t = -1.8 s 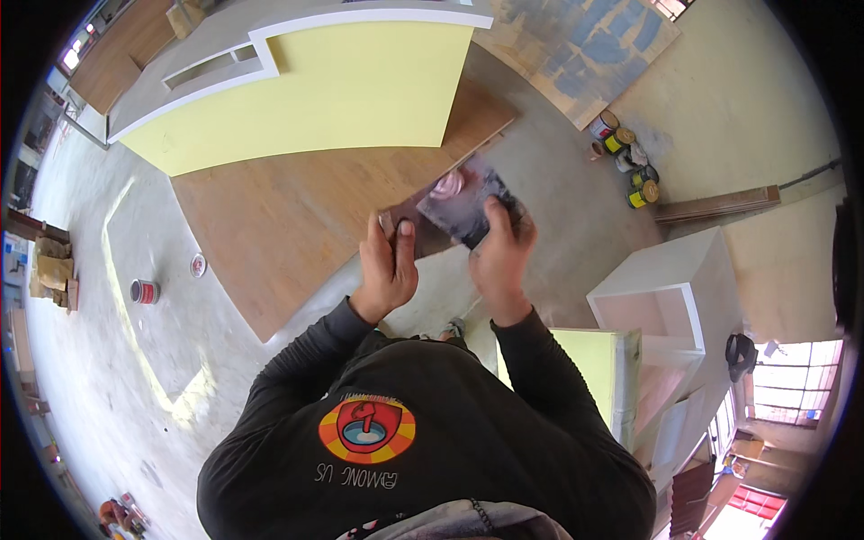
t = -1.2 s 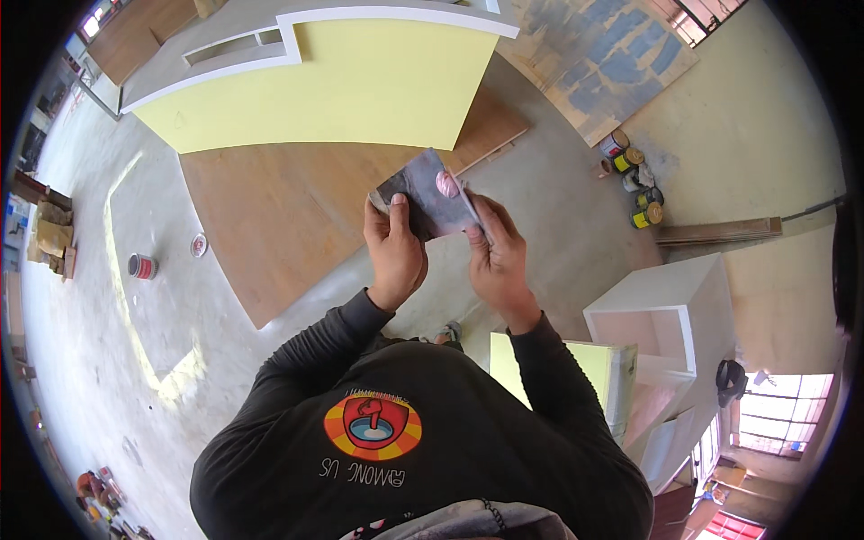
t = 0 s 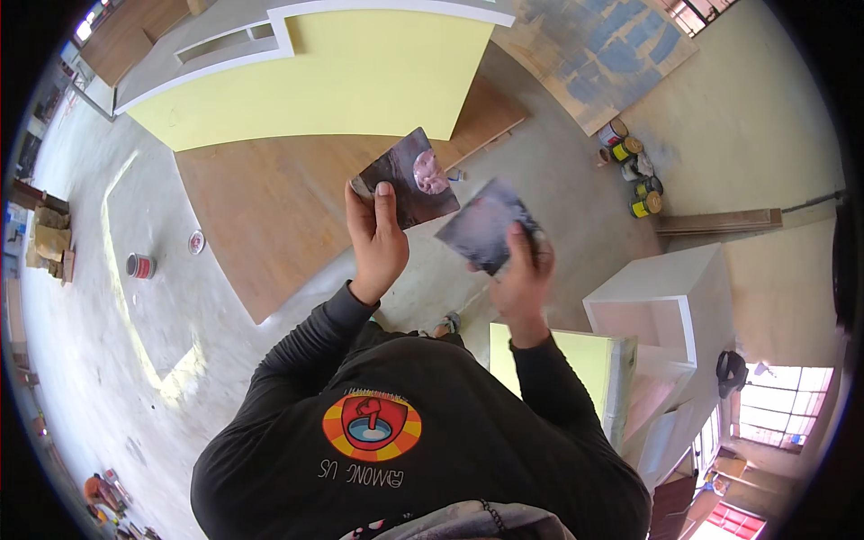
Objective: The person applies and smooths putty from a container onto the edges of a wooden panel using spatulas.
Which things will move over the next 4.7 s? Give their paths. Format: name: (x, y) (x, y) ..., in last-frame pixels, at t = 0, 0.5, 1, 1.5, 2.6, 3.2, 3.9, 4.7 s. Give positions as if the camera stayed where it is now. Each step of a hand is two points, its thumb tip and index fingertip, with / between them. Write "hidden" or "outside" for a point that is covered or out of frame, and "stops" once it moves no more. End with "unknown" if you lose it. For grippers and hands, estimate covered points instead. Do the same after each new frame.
metal putty spatula: (408, 181) (432, 213) (426, 191) (437, 191) (432, 187) (427, 193) (445, 180) (489, 193)
metal putty spatula: (489, 227) (528, 179) (485, 223) (484, 190) (492, 188) (492, 201) (506, 224) (539, 192)
left hand: (382, 183)/(382, 178) (415, 209)/(419, 200) (398, 185)/(400, 172) (419, 184)/(426, 171) (410, 186)/(413, 175) (412, 189)/(413, 180) (425, 182)/(427, 175) (468, 190)/(468, 178)
right hand: (517, 227)/(511, 214) (548, 195)/(545, 178) (493, 241)/(483, 208) (506, 225)/(480, 197) (507, 204)/(506, 183) (510, 234)/(484, 208) (535, 221)/(524, 212) (542, 204)/(546, 186)

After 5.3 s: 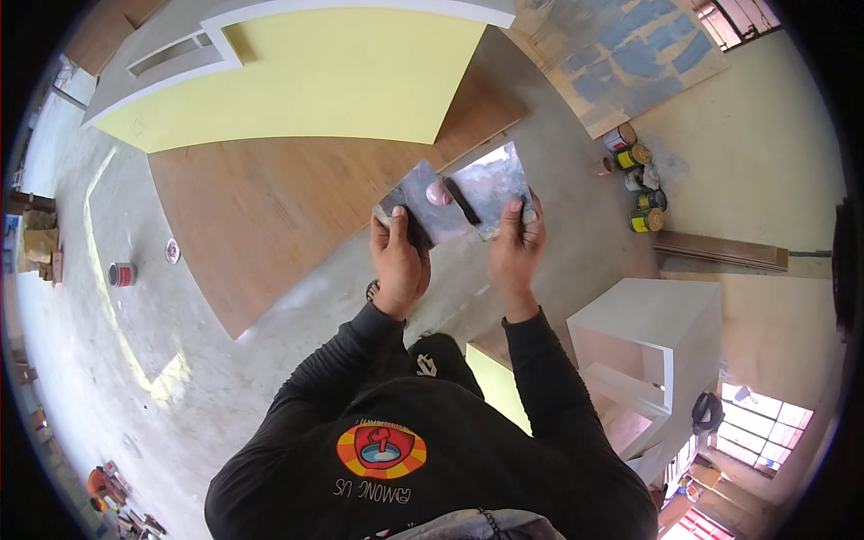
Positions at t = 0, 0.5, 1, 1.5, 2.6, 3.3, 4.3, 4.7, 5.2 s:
metal putty spatula: (423, 208) (390, 172) (352, 171) (355, 194) (344, 194) (329, 198) (350, 189) stops
metal putty spatula: (493, 189) (505, 209) (471, 200) (398, 204) (412, 207) (381, 211) (394, 209) (391, 214) (375, 220)
left hand: (397, 207)/(400, 195) (369, 168)/(372, 158) (336, 167)/(340, 157) (344, 193)/(345, 185) (338, 195)/(346, 185) (325, 198)/(332, 189) (345, 192)/(355, 184) stops
right hand: (510, 199)/(506, 183) (508, 215)/(511, 195) (479, 208)/(469, 186) (408, 223)/(393, 207) (410, 214)/(412, 200) (381, 216)/(385, 205) (387, 218)/(393, 205) (387, 217)/(392, 206) (378, 226)/(380, 214)

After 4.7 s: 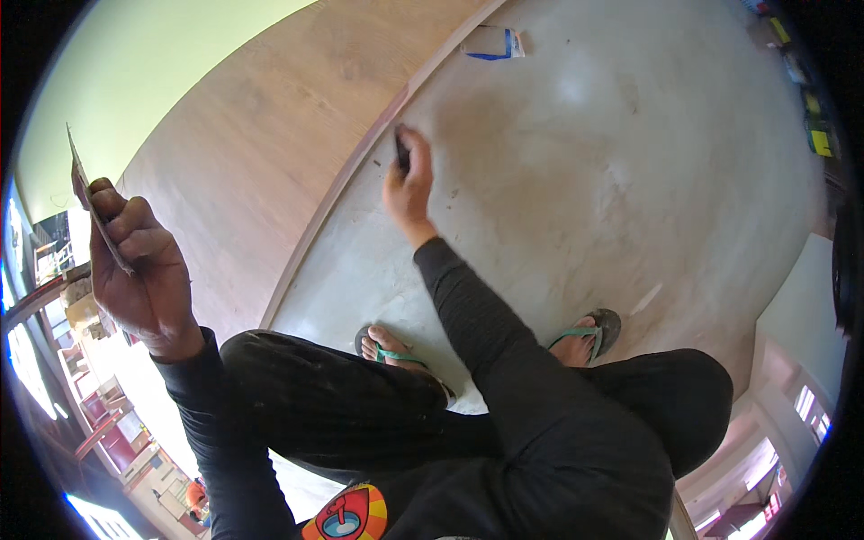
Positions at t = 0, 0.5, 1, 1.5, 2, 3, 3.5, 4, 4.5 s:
metal putty spatula: (95, 205) (89, 202) (88, 213) (87, 226) (227, 128) (245, 98) (175, 150) (183, 141) (182, 139)
metal putty spatula: (401, 148) (372, 172) (386, 139) (412, 117) (403, 118) (334, 129) (452, 83) (458, 84) (406, 123)
left hand: (90, 225)/(97, 184) (89, 220)/(96, 181) (87, 233)/(93, 192) (88, 241)/(93, 204) (188, 147)/(205, 124) (218, 112)/(214, 93) (148, 176)/(138, 159) (144, 169)/(141, 145) (143, 167)/(141, 141)
right hand: (396, 157)/(397, 131) (384, 182)/(379, 157) (389, 158)/(384, 133) (412, 130)/(411, 101) (406, 146)/(405, 106) (393, 152)/(334, 121) (449, 103)/(452, 73) (451, 105)/(455, 79) (422, 131)/(418, 105)

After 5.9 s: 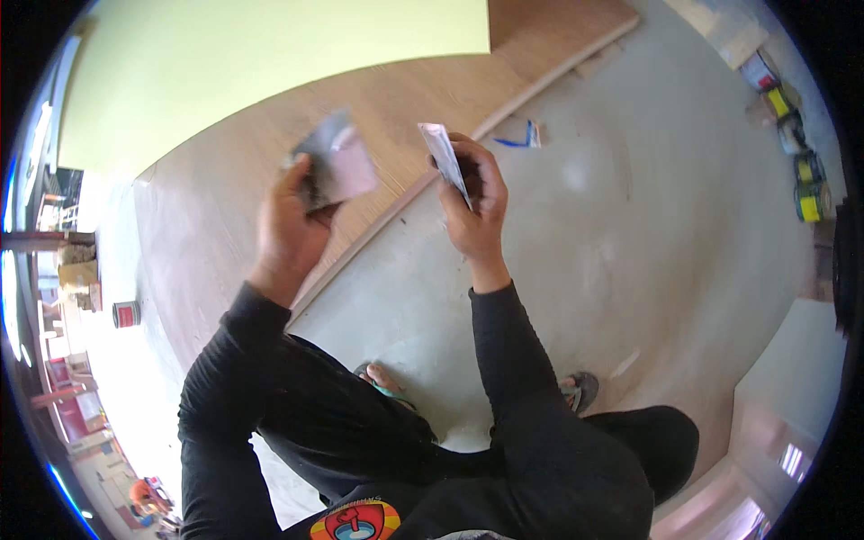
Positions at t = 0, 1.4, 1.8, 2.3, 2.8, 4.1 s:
metal putty spatula: (332, 162) (321, 121) (282, 131) (274, 127) (151, 228) (157, 207)
metal putty spatula: (447, 162) (369, 83) (355, 121) (354, 166) (506, 142) (497, 141)
left hand: (303, 157)/(318, 146) (290, 133)/(307, 113) (257, 142)/(263, 128) (235, 137)/(243, 123) (148, 248)/(137, 229) (141, 227)/(150, 206)
right hand: (448, 182)/(445, 152) (394, 121)/(361, 60) (406, 131)/(338, 113) (402, 183)/(349, 174) (502, 163)/(505, 132) (491, 159)/(497, 132)

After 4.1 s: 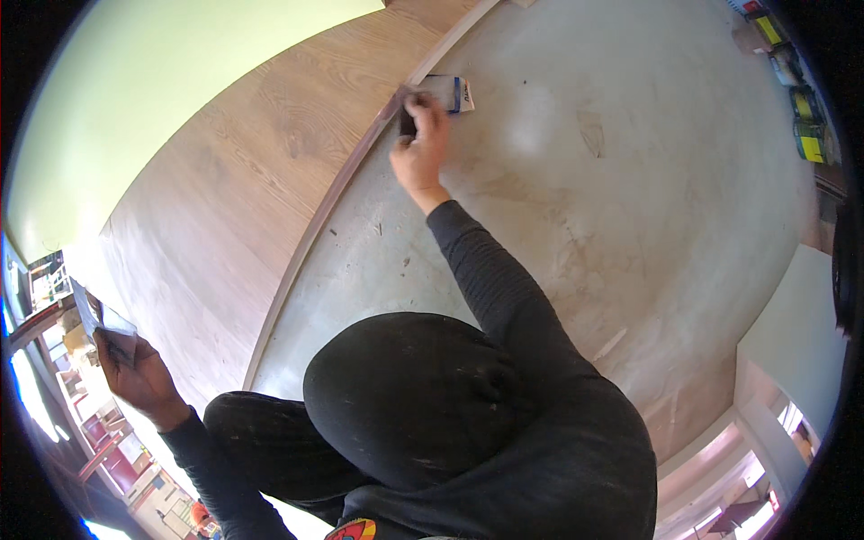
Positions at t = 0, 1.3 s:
metal putty spatula: (410, 113) (359, 190)
right hand: (409, 135)/(407, 104) (371, 192)/(367, 162)

